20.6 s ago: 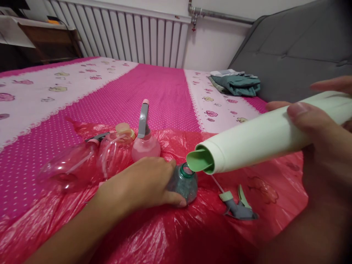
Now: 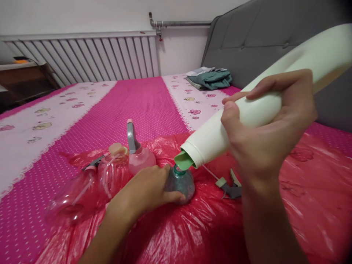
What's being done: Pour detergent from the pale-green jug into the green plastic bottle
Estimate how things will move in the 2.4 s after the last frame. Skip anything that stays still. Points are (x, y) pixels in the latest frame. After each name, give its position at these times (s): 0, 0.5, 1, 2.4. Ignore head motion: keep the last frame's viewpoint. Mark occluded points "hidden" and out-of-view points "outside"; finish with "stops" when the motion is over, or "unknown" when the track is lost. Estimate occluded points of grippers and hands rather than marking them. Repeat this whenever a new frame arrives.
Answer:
pale-green detergent jug: hidden hidden (267, 95) (273, 88)

